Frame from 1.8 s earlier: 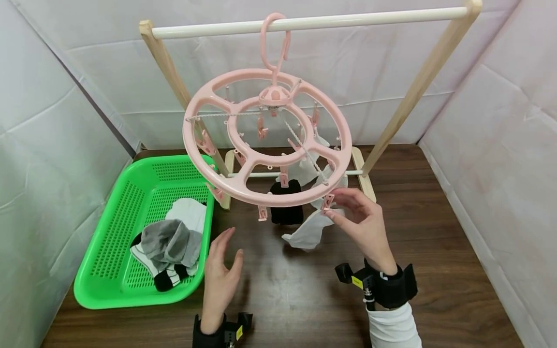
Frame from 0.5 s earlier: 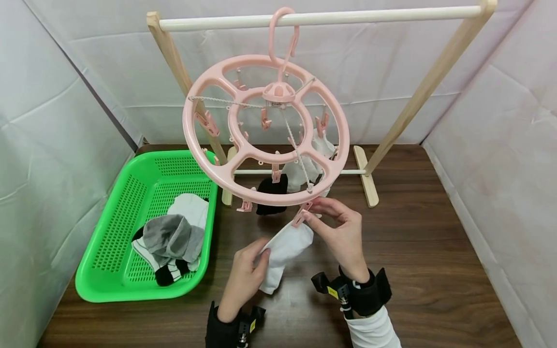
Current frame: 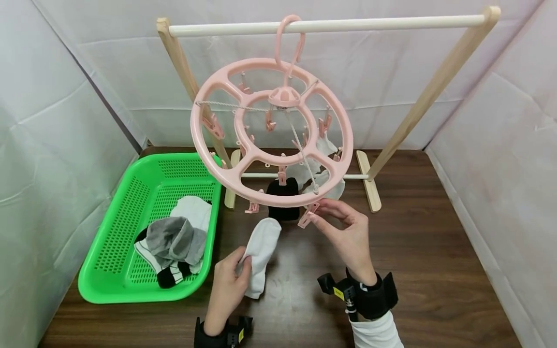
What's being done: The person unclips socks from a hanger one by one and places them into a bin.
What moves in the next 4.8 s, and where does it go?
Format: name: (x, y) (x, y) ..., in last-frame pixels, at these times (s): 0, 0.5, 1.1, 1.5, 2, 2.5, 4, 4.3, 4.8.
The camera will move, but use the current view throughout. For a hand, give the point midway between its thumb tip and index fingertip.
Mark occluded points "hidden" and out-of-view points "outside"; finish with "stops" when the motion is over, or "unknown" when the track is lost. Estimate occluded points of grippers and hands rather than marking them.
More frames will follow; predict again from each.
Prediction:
white sock: (259, 253) (226, 256) (173, 239) (172, 243) (176, 249) (192, 253) stops
black sock: (283, 200) (283, 200) (283, 200) (283, 200) (283, 200) (283, 200) (299, 231) (298, 236) (296, 238)
left hand: (254, 257) (221, 242) (173, 240) (183, 240) (214, 232) (254, 217) (290, 222) (290, 225) (288, 231)
right hand: (316, 207) (319, 205) (320, 205) (319, 208) (317, 211) (316, 213) (311, 202) (305, 195) (299, 185)

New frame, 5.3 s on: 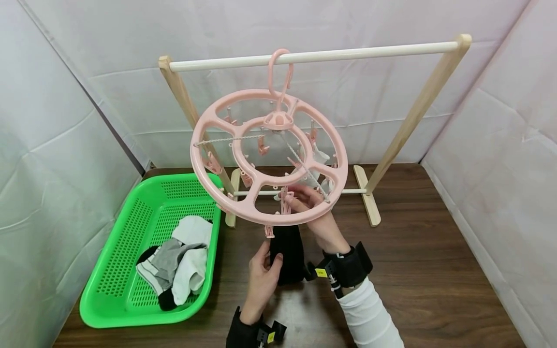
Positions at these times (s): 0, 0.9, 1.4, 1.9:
black sock: (287, 253) (267, 258) (227, 254) hidden
left hand: (284, 245) (264, 255) (221, 249) unknown

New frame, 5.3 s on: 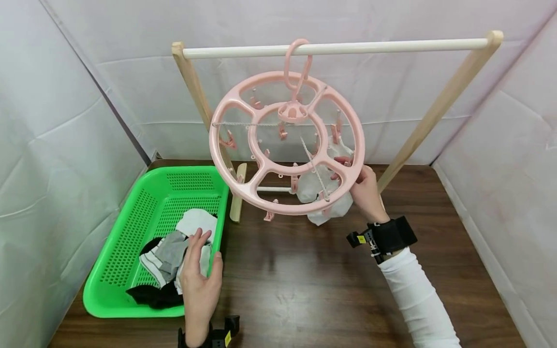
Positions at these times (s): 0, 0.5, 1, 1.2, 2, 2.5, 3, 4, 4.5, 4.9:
pink round clip hanger: (287, 142) (286, 151) (299, 150) (303, 146) (292, 145) (292, 142) (292, 140) (291, 137) (294, 139) (297, 142)
white sock: (330, 206) (330, 206) (330, 206) (330, 206) (330, 206) (299, 249) (289, 245) (269, 256) (233, 249) (210, 244)
left hand: (219, 240) (228, 243) (232, 243) (240, 244) (287, 239) (295, 233) (286, 231) (267, 239) (223, 237) (202, 245)
right hand: (338, 166) (339, 182) (339, 196) (332, 206) (295, 212) (287, 212) (284, 213) (288, 200) (292, 198) (297, 210)

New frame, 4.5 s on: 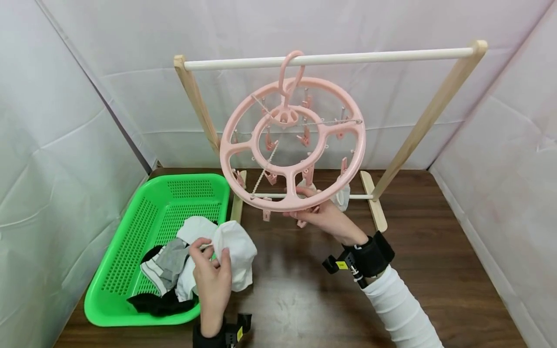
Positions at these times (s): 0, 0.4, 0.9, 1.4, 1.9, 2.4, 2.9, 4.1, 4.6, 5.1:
white sock: (234, 251) (211, 247) (188, 248) (174, 244) stops
white sock: (306, 187) (306, 187) (306, 187) (306, 187) (306, 187) (306, 187) (306, 187) (306, 187) (303, 213) (304, 218)
left hand: (224, 242) (203, 249) (176, 248) (174, 236) (199, 231) (217, 232) (257, 239) (305, 215) (313, 203) (304, 203)
right hand: (291, 202) (296, 214) (300, 224) (300, 233) (306, 230) (334, 200) (323, 170) (307, 173) (303, 177) (308, 169)

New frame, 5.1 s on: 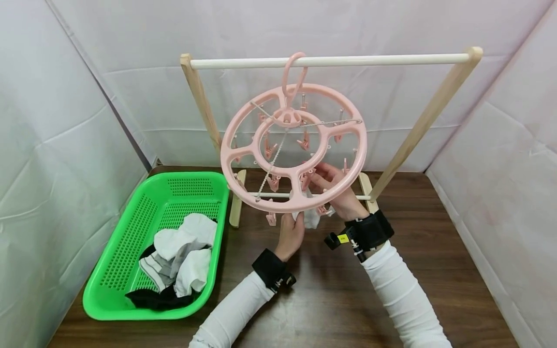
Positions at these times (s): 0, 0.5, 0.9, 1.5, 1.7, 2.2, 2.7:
white sock: (308, 212) (304, 214) (301, 225) (302, 252) (295, 256) (273, 249) hidden
left hand: (303, 202) (302, 206) (302, 209) (303, 239) (294, 245) (274, 242) unknown
right hand: (308, 169) (309, 170) (315, 169) (317, 169) stops

